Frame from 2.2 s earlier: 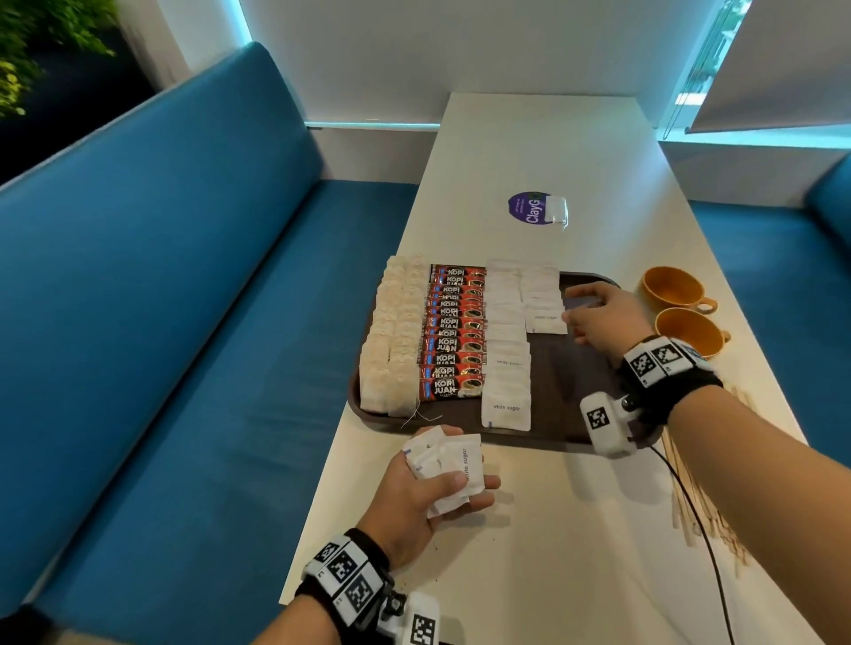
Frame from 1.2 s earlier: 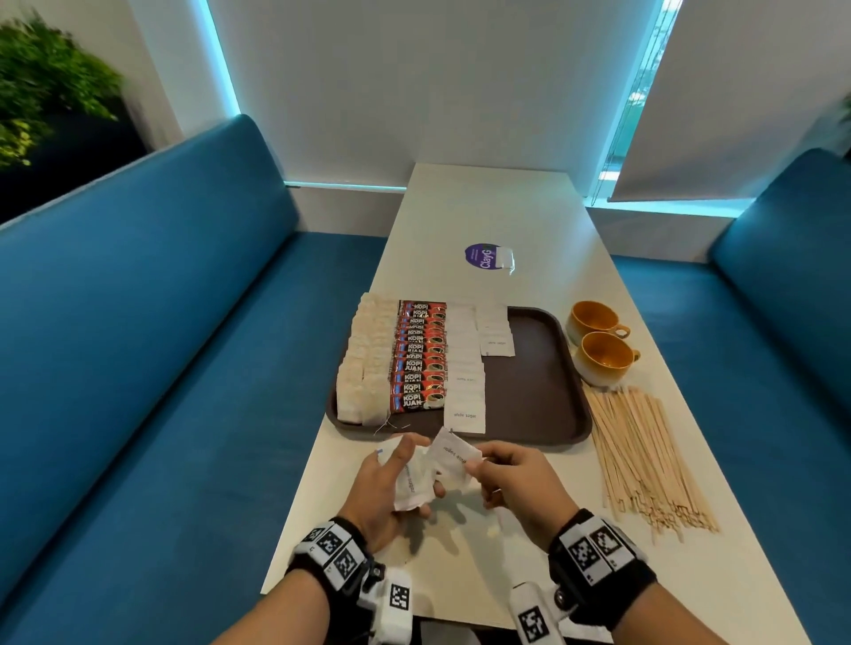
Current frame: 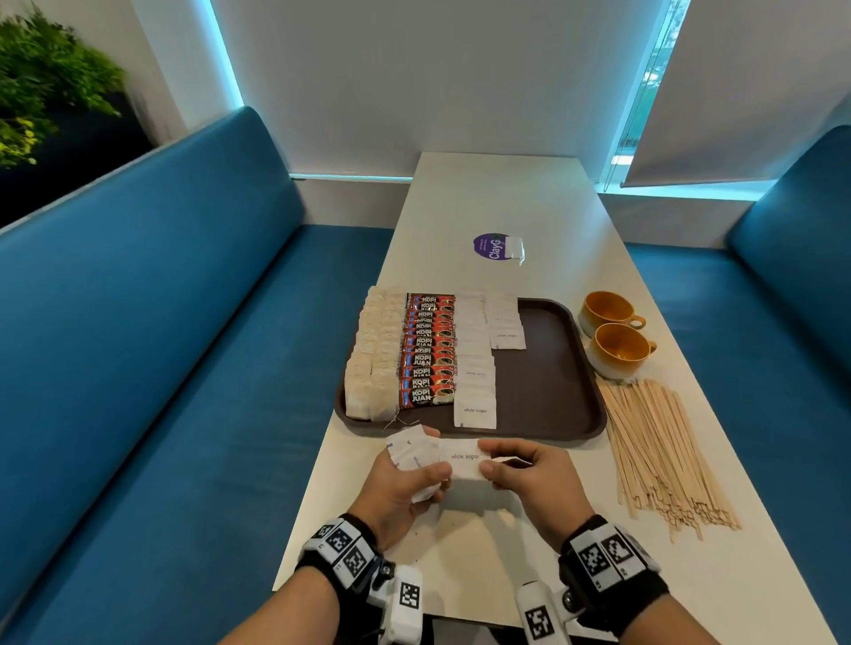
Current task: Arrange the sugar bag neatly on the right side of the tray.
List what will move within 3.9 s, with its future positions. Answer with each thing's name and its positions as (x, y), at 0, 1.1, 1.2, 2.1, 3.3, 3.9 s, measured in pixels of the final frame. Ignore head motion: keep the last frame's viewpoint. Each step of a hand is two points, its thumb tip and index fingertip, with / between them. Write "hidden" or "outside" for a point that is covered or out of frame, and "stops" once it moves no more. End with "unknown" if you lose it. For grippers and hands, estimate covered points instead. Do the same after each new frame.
white sugar packet: (463, 459) (448, 463) (450, 463) (507, 344) stops
white sugar packet: hidden hidden hidden hidden (457, 439) (462, 461)
left hand: (453, 471)/(438, 438) (442, 459)/(436, 441) (441, 455)/(435, 438) (441, 476)/(436, 433) (452, 460)/(441, 441) (455, 473)/(442, 443)
right hand: (482, 468)/(481, 446) (467, 475)/(462, 453) (464, 481)/(459, 454) (518, 347)/(513, 338) (471, 454)/(474, 457) (479, 460)/(490, 452)

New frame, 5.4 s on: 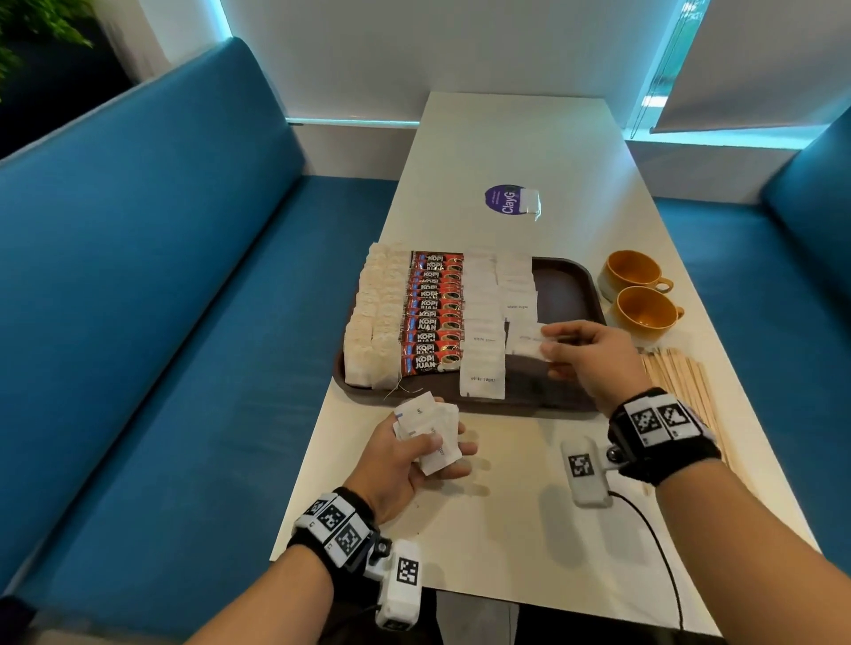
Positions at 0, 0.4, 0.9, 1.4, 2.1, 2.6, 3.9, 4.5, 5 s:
white sugar packet: (528, 340) (524, 306) (518, 316) (522, 316) (522, 316) (522, 316) (522, 316) hidden hidden
white sugar packet: hidden hidden hidden hidden (459, 424) (466, 430) (535, 332) (521, 322) (524, 323)
left hand: (444, 439)/(445, 409) (445, 435)/(442, 409) (444, 435)/(443, 410) (449, 435)/(444, 411) (438, 412)/(446, 419) (461, 449)/(448, 422) (445, 435)/(445, 405) (447, 435)/(445, 407) (434, 451)/(444, 408)
right hand: (543, 346)/(542, 332) (543, 316)/(539, 301) (527, 321)/(524, 310) (548, 336)/(547, 321) (470, 445)/(471, 434) (484, 437)/(486, 423) (550, 342)/(551, 326) (526, 329)/(528, 322) (532, 331)/(529, 326)

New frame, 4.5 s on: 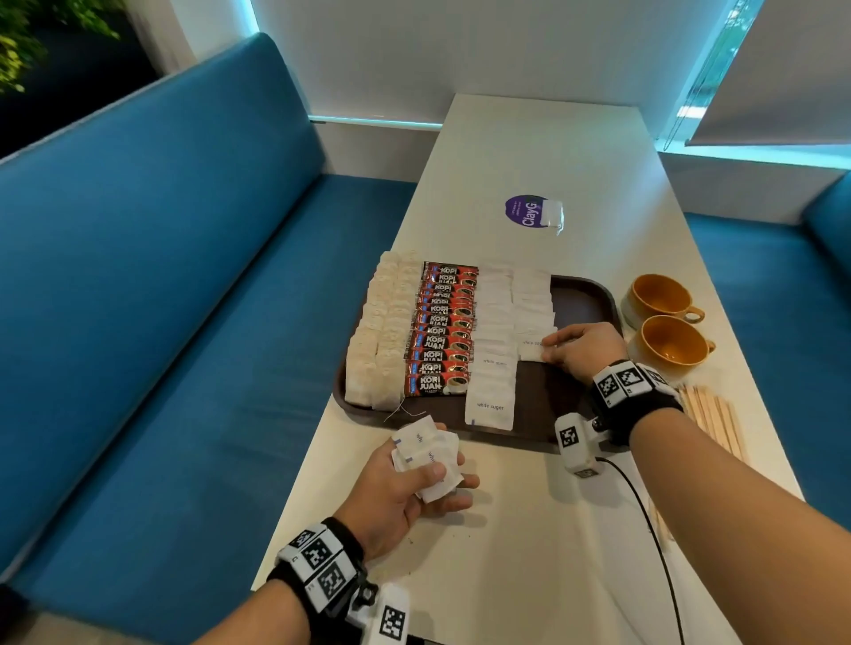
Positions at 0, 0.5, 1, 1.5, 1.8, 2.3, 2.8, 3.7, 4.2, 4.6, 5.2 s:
white sugar packet: hidden hidden (457, 467) (475, 475) (476, 475) (472, 467) (464, 483) (536, 355) stops
left hand: (447, 470)/(448, 436) (433, 485)/(447, 436) (456, 488)/(447, 442) (465, 496)/(448, 448) (461, 489)/(448, 458) (461, 495)/(447, 453) (445, 465)/(449, 453) (435, 484)/(446, 438) (439, 484)/(447, 436) (452, 475)/(446, 436) (450, 455)/(445, 441)
right hand: (541, 354)/(543, 346) (546, 360)/(544, 355) (468, 481)/(478, 476) (494, 465)/(489, 461) (492, 472)/(517, 471) (489, 491)/(492, 458) (487, 502)/(483, 469) (549, 367)/(552, 348) (544, 367)/(551, 346) (520, 409)/(522, 401) (491, 468)/(477, 458)

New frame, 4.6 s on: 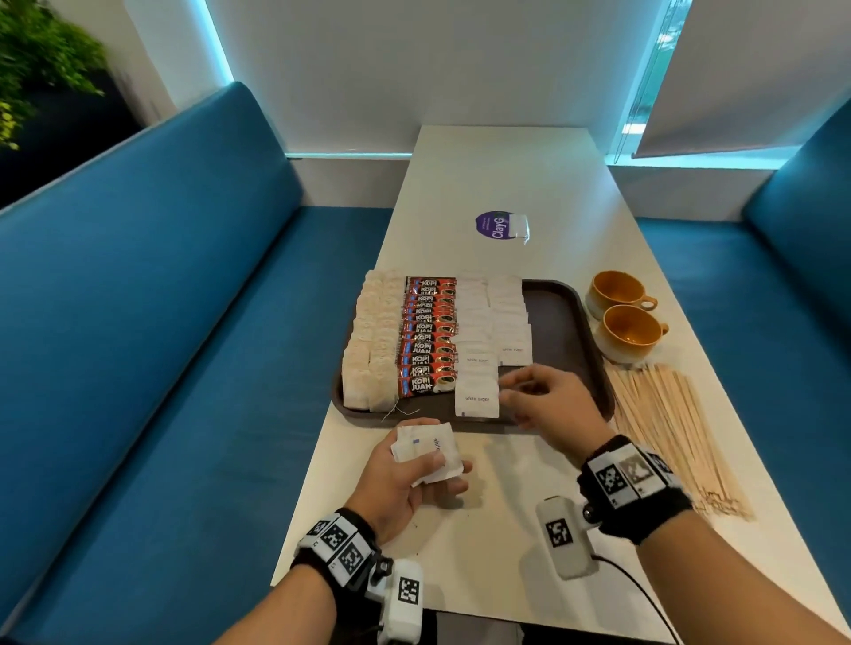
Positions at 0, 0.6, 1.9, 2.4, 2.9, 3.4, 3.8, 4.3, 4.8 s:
white sugar packet: hidden (469, 458) (518, 371) (513, 361) stops
white sugar packet: hidden hidden hidden hidden hidden (453, 444) (474, 458) (472, 452) (475, 443)
left hand: (447, 458)/(439, 428) (444, 440)/(438, 431) (449, 454)/(438, 429) (447, 457)/(438, 430) (427, 475)/(438, 430) (452, 470)/(439, 435) (457, 464)/(445, 443) (462, 477)/(445, 442) (452, 471)/(441, 438)
right hand: (501, 394)/(502, 387) (481, 449)/(468, 441) (533, 379)/(533, 352) (524, 368)/(524, 348) (518, 361)/(524, 348) (469, 459)/(473, 450) (497, 470)/(501, 461) (484, 474)/(485, 450) (496, 461)/(493, 431)

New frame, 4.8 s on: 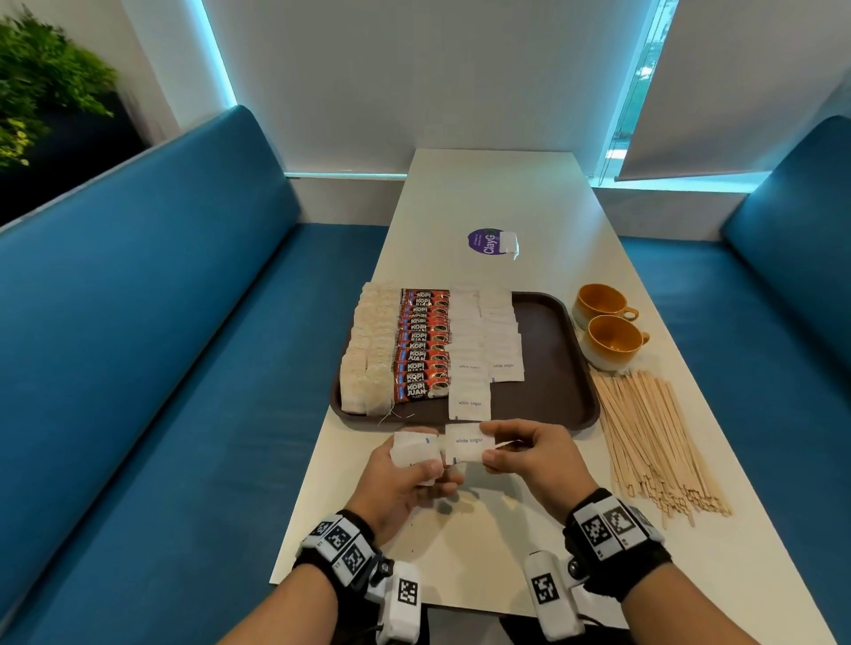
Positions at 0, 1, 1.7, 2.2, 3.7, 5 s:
white sugar packet: (468, 442) (508, 377) (507, 378) (507, 378) (507, 378) hidden
white sugar packet: hidden hidden (443, 445) (479, 456) (460, 452) (506, 386)
left hand: (447, 470)/(436, 439) (431, 469)/(437, 433) (452, 467)/(440, 436) (444, 447)/(438, 439) (429, 435)/(438, 438) (440, 462)/(436, 428)
right hand: (488, 460)/(485, 431) (515, 388)/(509, 374) (464, 451)/(466, 444) (475, 444)/(471, 432) (480, 467)/(478, 441) (509, 386)/(508, 376)

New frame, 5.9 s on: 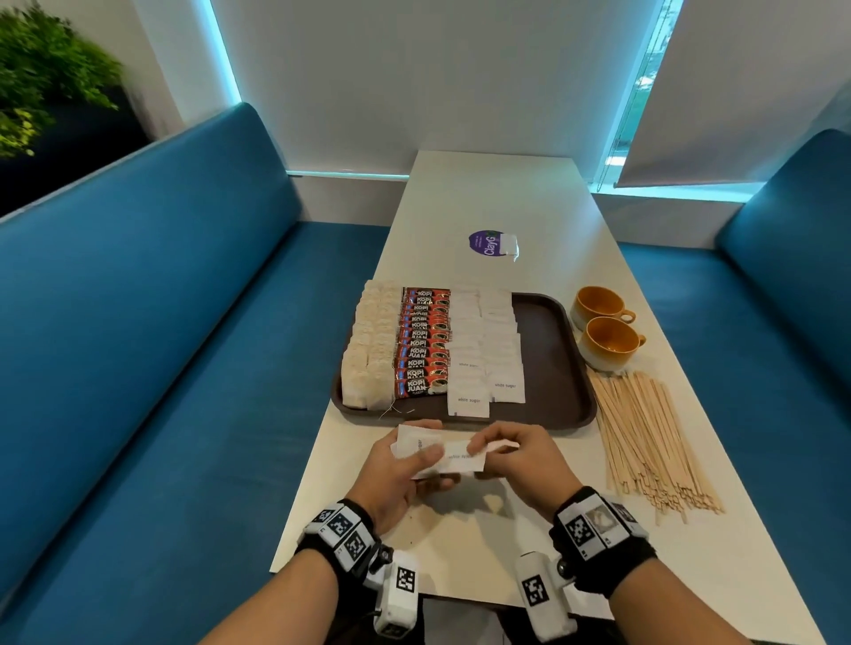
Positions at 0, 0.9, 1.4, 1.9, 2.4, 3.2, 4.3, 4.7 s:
white sugar packet: (460, 453) (469, 468) (456, 446) (517, 386) (508, 397) (510, 399) (510, 399) hidden
white sugar packet: hidden hidden hidden hidden hidden (467, 445) (459, 459) (503, 407)
left hand: (447, 449)/(439, 429) (453, 459)/(449, 441) (446, 456)/(442, 441) (424, 466)/(437, 425) (431, 458)/(437, 431) (439, 435)/(443, 441) (435, 437)/(426, 442) (426, 463)/(440, 434)
right hand: (483, 470)/(472, 458) (466, 454)/(450, 436) (477, 464)/(473, 445) (533, 399)/(531, 378) (516, 405)/(515, 391) (464, 456)/(464, 449) (478, 468)/(472, 442) (519, 425)/(516, 409)

